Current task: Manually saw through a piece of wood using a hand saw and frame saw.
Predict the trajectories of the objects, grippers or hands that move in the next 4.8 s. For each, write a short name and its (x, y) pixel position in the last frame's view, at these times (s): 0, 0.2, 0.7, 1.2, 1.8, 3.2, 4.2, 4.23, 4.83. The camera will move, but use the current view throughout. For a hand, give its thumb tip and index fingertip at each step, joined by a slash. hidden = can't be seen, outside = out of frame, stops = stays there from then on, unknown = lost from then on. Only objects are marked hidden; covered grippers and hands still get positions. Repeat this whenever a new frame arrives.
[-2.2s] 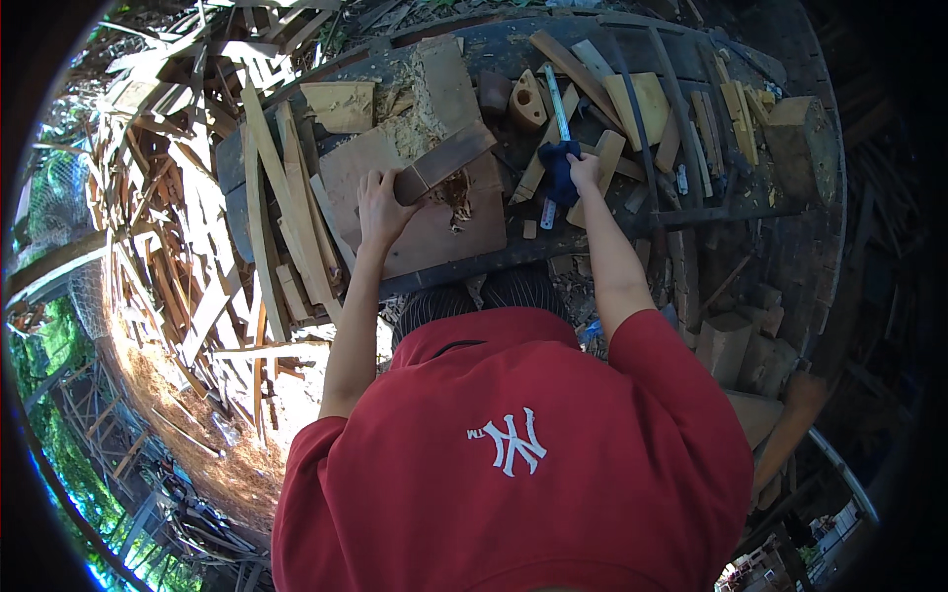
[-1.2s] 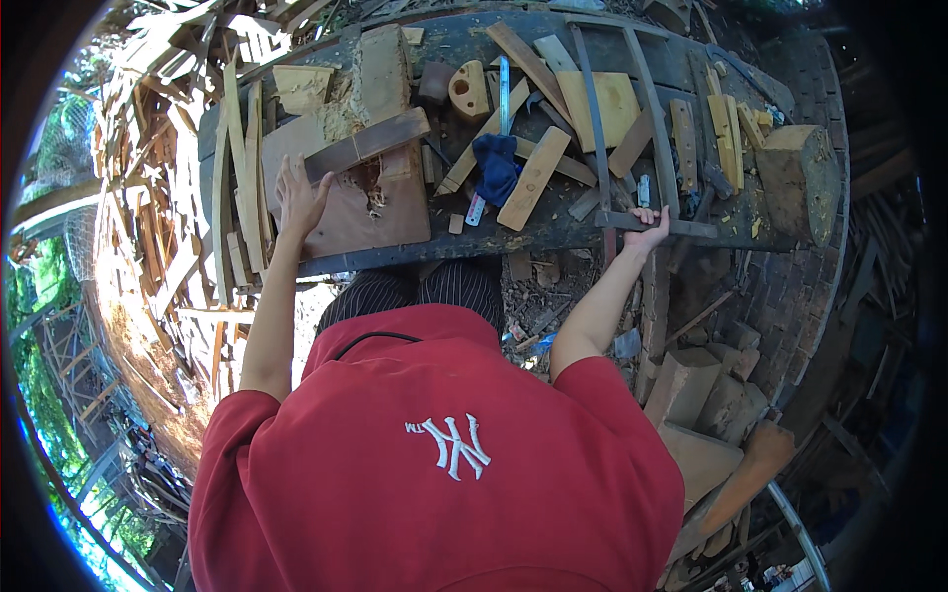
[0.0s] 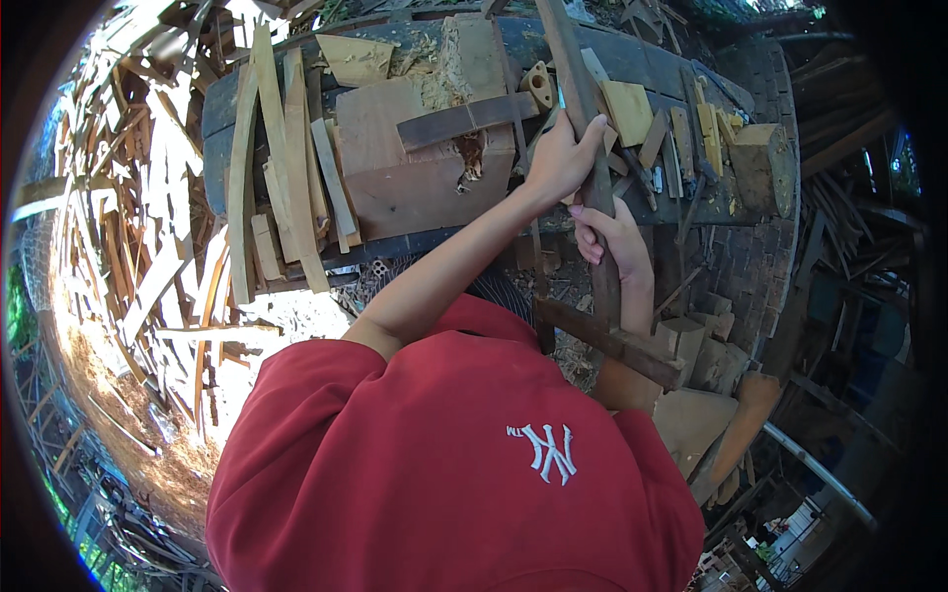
dark brown wooden board: (468, 120) (482, 115) (458, 121) (458, 126) (464, 122) (472, 129) (461, 120) (461, 121) (509, 103)
wooden frame saw: (587, 126) (566, 127) (524, 131) (500, 115) (494, 130) (558, 197) (517, 218) (516, 218) (575, 180)
left hand: (602, 123)/(579, 125) (468, 100)/(453, 111) (429, 107)/(409, 90) (431, 108)/(420, 89) (444, 105)/(425, 85) (532, 104)/(512, 108) (437, 114)/(429, 112) (437, 115)/(429, 114) (491, 95)/(483, 92)
right hand: (580, 215)/(581, 213) (555, 217)/(560, 211) (528, 208)/(533, 203) (516, 231)/(522, 225) (507, 216)/(514, 212) (512, 334)/(515, 325) (493, 334)/(497, 334) (494, 335)/(499, 334) (547, 309)/(548, 309)

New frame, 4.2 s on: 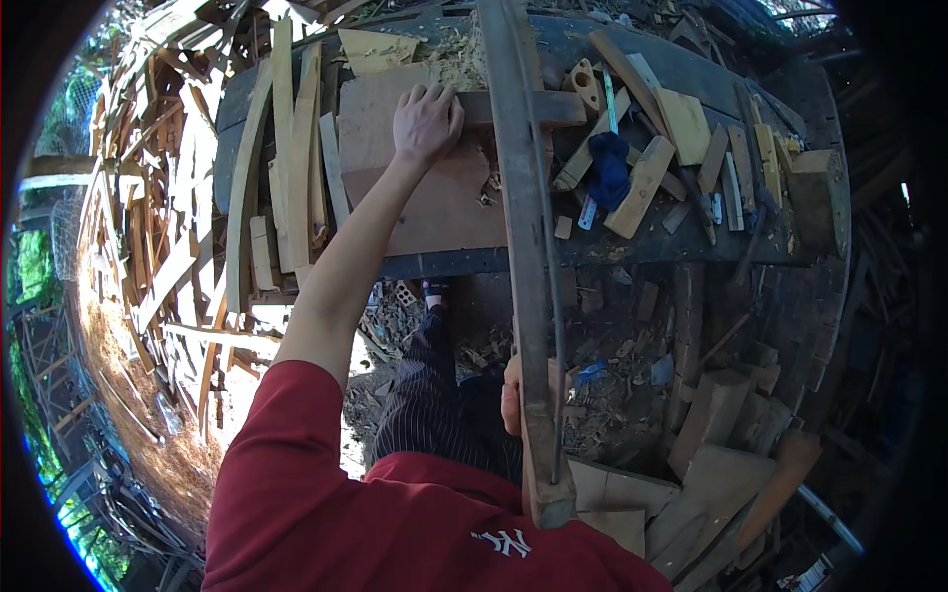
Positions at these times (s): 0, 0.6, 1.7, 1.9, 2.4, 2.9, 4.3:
dark brown wooden board: (487, 108) (547, 89) (558, 90) (561, 90) (563, 89) (565, 102) (564, 89)
wooden frame saw: (523, 185) (622, 157) (608, 180) (602, 173) (603, 155) (632, 104) (629, 159)
left hand: (458, 100)/(449, 100) (525, 79)/(515, 76) (530, 68)/(512, 63) (534, 68)/(513, 63) (535, 77)/(524, 75) (543, 77)/(526, 73) (523, 55)/(505, 41)
right hand: (507, 383)/(515, 383) (584, 354)/(585, 354) (579, 394)/(580, 389) (556, 396)/(557, 391) (564, 349)/(572, 344) (564, 281)/(566, 284) (596, 344)/(597, 345)

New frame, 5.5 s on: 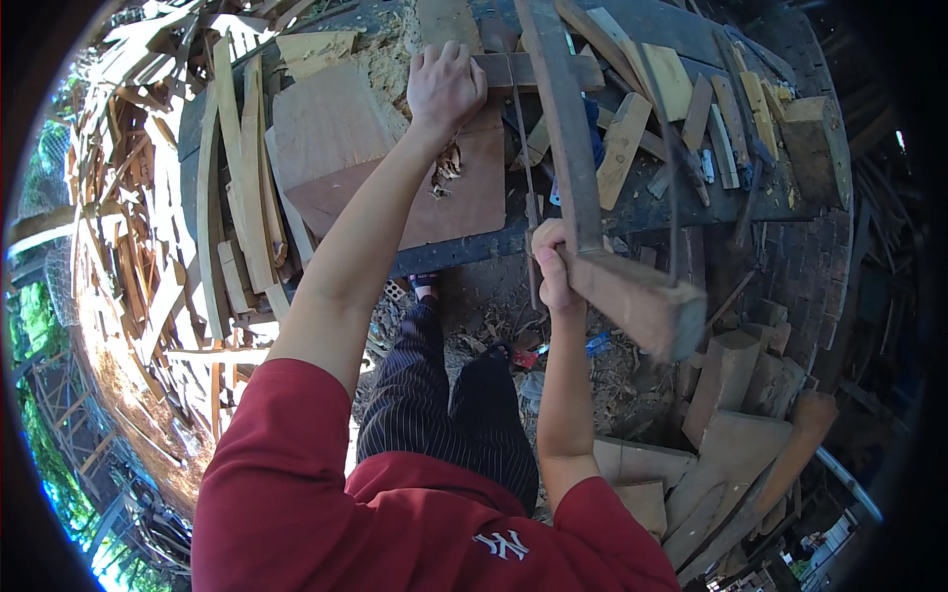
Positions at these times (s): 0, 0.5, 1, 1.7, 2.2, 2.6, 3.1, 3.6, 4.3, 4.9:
dark brown wooden board: (511, 73) (516, 67) (517, 78) (529, 85) (524, 81) (518, 75) (514, 70) (519, 68) (525, 72) (531, 85)
wooden frame saw: (560, 89) (577, 146) (571, 103) (591, 102) (560, 94) (576, 150) (575, 133) (576, 121) (584, 109) (581, 133)
left hand: (476, 66)/(464, 65) (482, 61)/(467, 62) (480, 65)/(467, 62) (478, 48)/(448, 25) (478, 53)/(451, 28) (468, 47)/(425, 27) (450, 44)/(414, 30) (467, 44)/(428, 27) (474, 47)/(435, 30) (476, 53)/(433, 31)
right hand: (542, 252)/(544, 253) (562, 343)/(568, 336) (537, 265)/(544, 265) (529, 287)/(532, 285) (536, 261)/(539, 264) (543, 372)/(545, 369) (549, 316)/(553, 314) (562, 290)/(564, 286) (556, 271)/(562, 269) (526, 353)/(530, 348)

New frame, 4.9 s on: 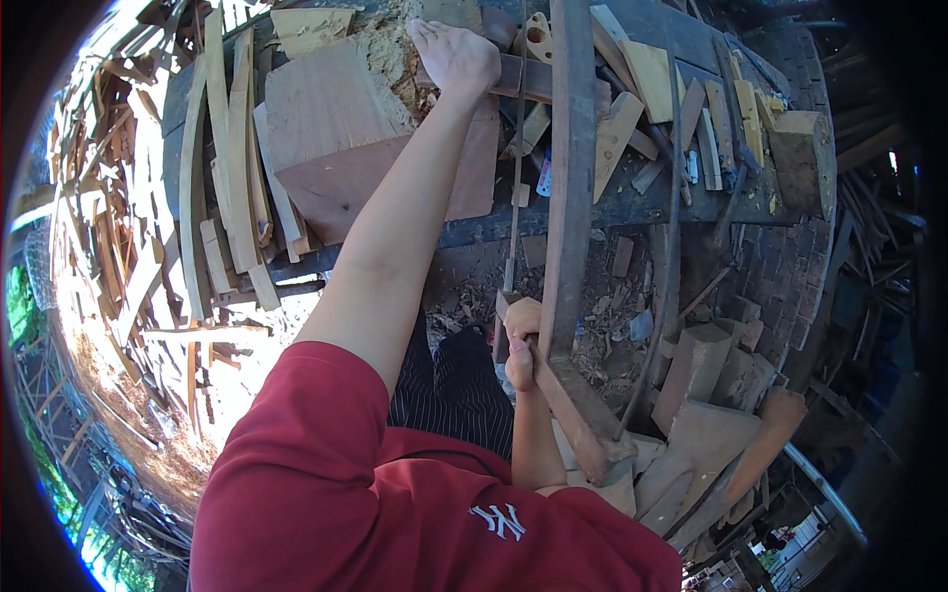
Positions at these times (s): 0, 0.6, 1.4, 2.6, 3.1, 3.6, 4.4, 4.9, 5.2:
dark brown wooden board: (524, 78) (521, 70) (525, 77) (541, 79) (558, 88) (553, 95) (553, 95) (523, 77) (514, 75)
wooden frame saw: (573, 133) (579, 52) (575, 183) (604, 170) (534, 219) (547, 214) (529, 199) (573, 172) (532, 177)
left hand: (472, 43)/(431, 18) (473, 42)/(435, 18) (467, 42)/(426, 19) (497, 81)/(471, 43) (491, 79)/(464, 41) (477, 62)/(460, 25) (585, 70)/(570, 90) (493, 46)/(467, 28) (492, 66)/(459, 53)
right hand: (509, 341)/(513, 337) (546, 194)/(549, 196) (522, 427)/(518, 422) (546, 396)/(548, 388) (512, 380)/(518, 377) (518, 382)/(521, 385) (475, 347)/(477, 347) (476, 347)/(471, 356) (488, 348)/(489, 346)

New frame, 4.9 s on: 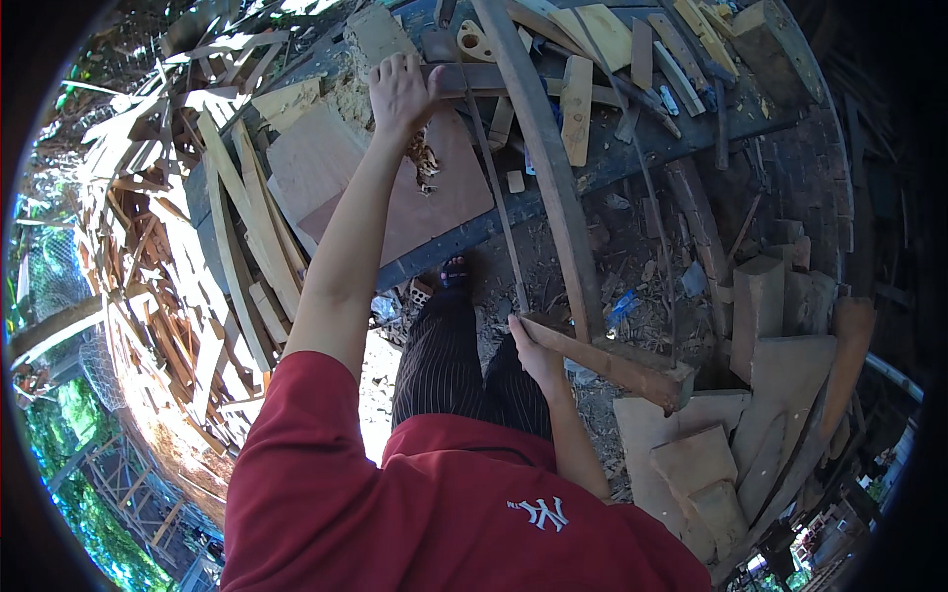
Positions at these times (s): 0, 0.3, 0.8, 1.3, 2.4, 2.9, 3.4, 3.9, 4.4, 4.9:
dark brown wooden board: (462, 78) (457, 80) (462, 86) (459, 70) (453, 69) (453, 69) (478, 94) stops
wooden frame saw: (544, 141) (514, 160) (539, 148) (541, 129) (504, 102) (530, 118) (545, 65) (515, 72) stops
left hand: (426, 65)/(402, 59) (436, 80)/(407, 81) (445, 92)/(418, 86) (454, 86)/(415, 76) (448, 83)/(411, 71) (448, 90)/(410, 74) (465, 107)/(431, 83) (456, 79)/(415, 84) (414, 77)/(378, 65) (415, 76)/(379, 65)
right hand: (510, 324)/(510, 336) (526, 325)/(528, 324) (543, 359)/(546, 358) (549, 295)/(554, 302) (535, 240)/(542, 244) (530, 282)/(536, 291) (483, 225)/(497, 247) (509, 214)/(523, 233) (509, 249)/(521, 263) (506, 237)/(518, 254)

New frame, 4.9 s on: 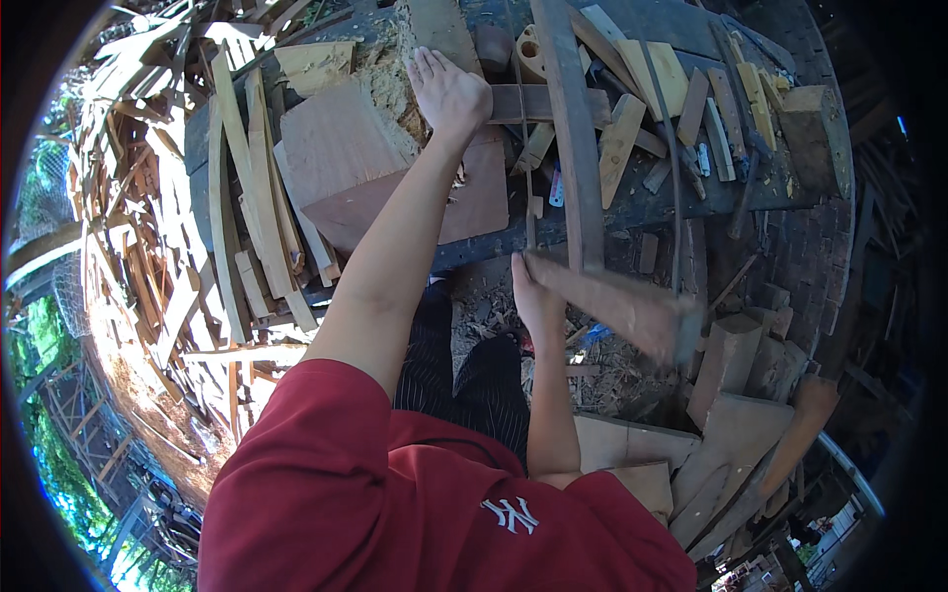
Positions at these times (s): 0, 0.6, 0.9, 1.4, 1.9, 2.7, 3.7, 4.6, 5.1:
dark brown wooden board: (520, 104) (516, 100) (512, 99) (520, 99) (519, 94) (520, 99) (523, 105) (501, 103) (498, 92)
wooden frame saw: (572, 104) (567, 117) (560, 153) (593, 179) (597, 160) (511, 120) (551, 84) (574, 195) (582, 198)
left hand: (462, 73)/(426, 49) (464, 75)/(428, 50) (455, 69)/(419, 47) (460, 76)/(425, 53) (461, 70)/(426, 49) (516, 66)/(549, 95) (485, 81)/(467, 49) (473, 70)/(460, 48) (486, 70)/(482, 52)
right hand: (516, 269)/(522, 286) (525, 264)/(529, 276) (510, 326)/(518, 325) (516, 367)/(519, 374) (527, 334)/(526, 348) (526, 345)/(537, 331) (537, 174)/(542, 182) (592, 354)/(575, 276) (575, 340)/(582, 264)

